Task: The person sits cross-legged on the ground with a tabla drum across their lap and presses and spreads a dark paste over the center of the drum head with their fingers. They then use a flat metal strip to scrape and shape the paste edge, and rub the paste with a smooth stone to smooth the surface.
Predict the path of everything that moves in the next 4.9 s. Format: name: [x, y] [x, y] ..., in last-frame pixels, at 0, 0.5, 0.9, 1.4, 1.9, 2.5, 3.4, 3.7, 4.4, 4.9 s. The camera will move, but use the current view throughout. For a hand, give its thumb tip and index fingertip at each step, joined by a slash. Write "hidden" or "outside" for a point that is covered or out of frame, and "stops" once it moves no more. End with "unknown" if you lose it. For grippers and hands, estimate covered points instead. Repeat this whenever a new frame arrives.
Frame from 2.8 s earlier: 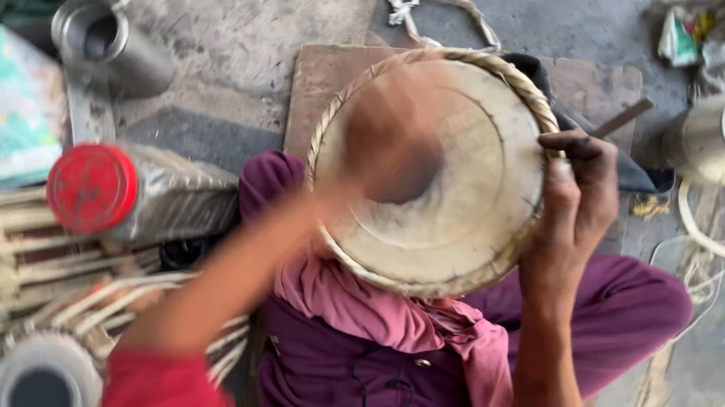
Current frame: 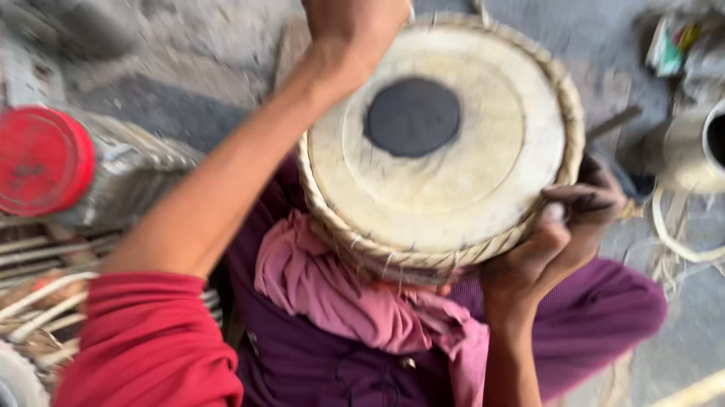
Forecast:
tabla drum with black center and braided rim: [439, 147] [426, 125] [446, 149] [480, 183] [486, 192] [486, 192] [486, 192] [486, 192] [548, 186] [559, 182]
smooth black polishing stone: hidden hidden hidden hidden [520, 283] [521, 291] [566, 297] [513, 246] [580, 188] [638, 137]
right hand: [548, 195]/[552, 176] [562, 191]/[554, 181] [584, 201]/[572, 189] [624, 249]/[616, 234] [614, 257]/[592, 230] [507, 269]/[572, 252] [593, 272]/[649, 249] [543, 210]/[569, 166] unknown

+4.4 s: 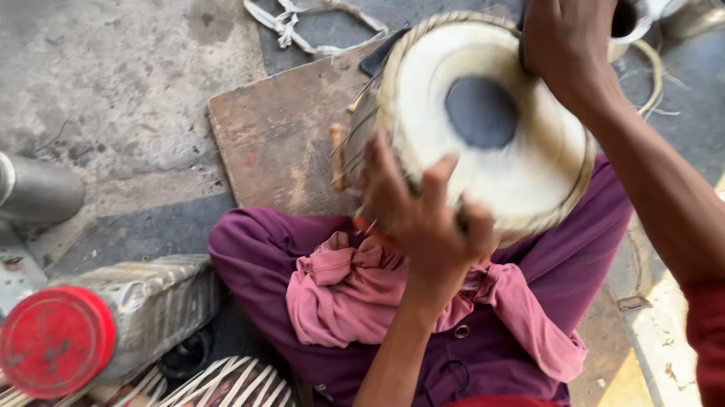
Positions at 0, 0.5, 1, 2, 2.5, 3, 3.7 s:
tabla drum with black center and braided rim: [476, 130] [482, 122] [492, 103] [490, 111] [481, 100] [489, 109] [465, 107]
smooth black polishing stone: [503, 116] [522, 56] [489, 129] hidden hidden hidden hidden
left hand: [471, 185]/[450, 145] [477, 182]/[459, 149] [483, 162]/[447, 125] [476, 161]/[427, 125] [470, 154]/[424, 116] [442, 128]/[425, 105] [430, 134]/[405, 104]

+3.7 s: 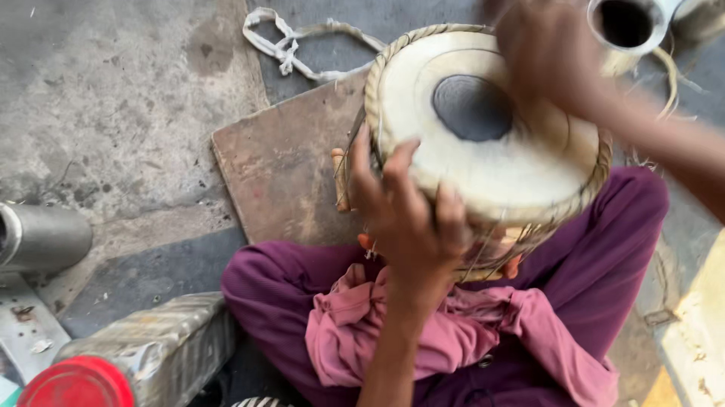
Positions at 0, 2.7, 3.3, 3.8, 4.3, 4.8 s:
tabla drum with black center and braided rim: [481, 147] [500, 147] [497, 155] [470, 187] [452, 188] [452, 183]
smooth black polishing stone: hidden hidden [498, 105] [570, 70] [540, 105] [526, 90]
left hand: [447, 175]/[417, 141] [448, 135]/[431, 127] [449, 168]/[433, 156] [365, 238]/[361, 225] [347, 250]/[341, 236] [380, 260]/[336, 219]

